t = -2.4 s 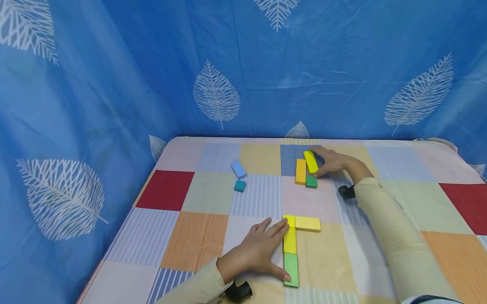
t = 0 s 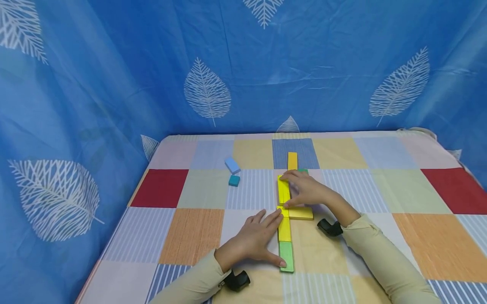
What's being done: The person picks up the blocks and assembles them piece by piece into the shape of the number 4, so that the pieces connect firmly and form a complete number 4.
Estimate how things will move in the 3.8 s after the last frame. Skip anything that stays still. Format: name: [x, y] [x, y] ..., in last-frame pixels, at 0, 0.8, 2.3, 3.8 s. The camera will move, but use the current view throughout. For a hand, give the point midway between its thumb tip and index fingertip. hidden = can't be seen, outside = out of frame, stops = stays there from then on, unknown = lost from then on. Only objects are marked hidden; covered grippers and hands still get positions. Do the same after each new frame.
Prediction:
right hand: [284, 193] [283, 195] [284, 193] [288, 216]

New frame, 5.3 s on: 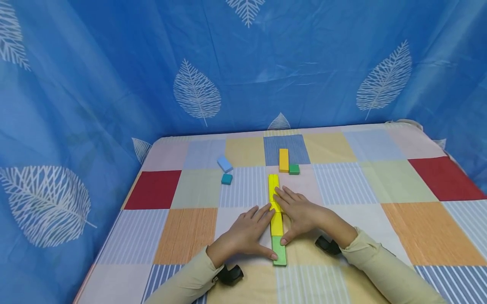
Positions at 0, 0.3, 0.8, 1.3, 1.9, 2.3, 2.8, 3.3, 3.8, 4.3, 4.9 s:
light blue block: [224, 164] [224, 164] [224, 164] [224, 164] [228, 165] [230, 165] [235, 170] [237, 171] [238, 171] [245, 185] [258, 206]
left hand: [278, 235] [274, 231] [253, 202] [224, 155] [228, 166] [232, 165] [233, 167] [238, 170] [236, 171] [245, 185] [258, 207]

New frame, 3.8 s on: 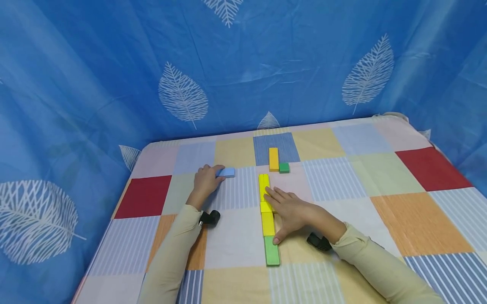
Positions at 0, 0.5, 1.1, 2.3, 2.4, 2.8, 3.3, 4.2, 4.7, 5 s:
light blue block: [227, 172] [234, 186] [248, 206] stops
left hand: [226, 172] [234, 186] [248, 207] [250, 209] [250, 209] [250, 209] [249, 209] [248, 208] [246, 211] [232, 196]

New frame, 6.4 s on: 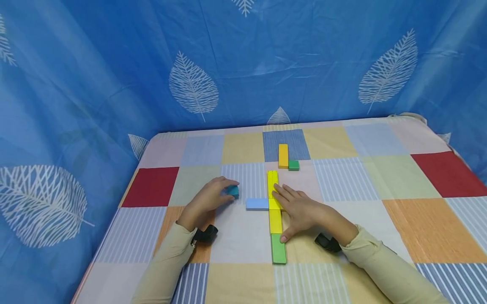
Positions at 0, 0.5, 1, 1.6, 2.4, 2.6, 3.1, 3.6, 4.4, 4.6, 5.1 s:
small teal square block: [233, 192] [239, 201] stops
left hand: [238, 192] [244, 203] [243, 204] [244, 204] [244, 204] [244, 204] [244, 202] [247, 195] [269, 159] [279, 154] [292, 157]

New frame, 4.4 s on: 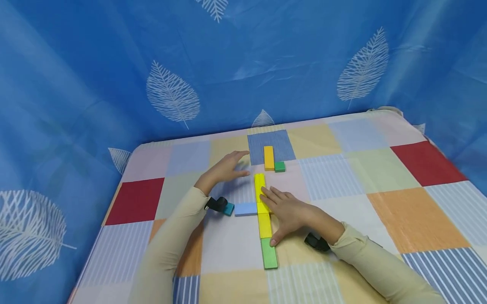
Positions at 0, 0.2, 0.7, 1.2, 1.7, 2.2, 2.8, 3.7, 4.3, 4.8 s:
long orange block: [269, 158] [269, 158] [270, 160] [270, 160] [270, 159] [270, 158] [257, 156] [233, 173] [230, 182] [230, 184]
left hand: [252, 162] [263, 157] [276, 158] [275, 159] [272, 159] [272, 159] [259, 156] [235, 174] [232, 183] [232, 185]

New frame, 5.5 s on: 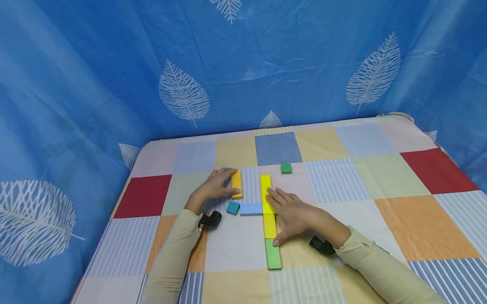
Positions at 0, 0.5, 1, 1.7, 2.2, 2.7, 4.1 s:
left hand: [240, 181] [240, 183] [240, 183] [240, 183] [246, 173] [263, 166] [239, 187]

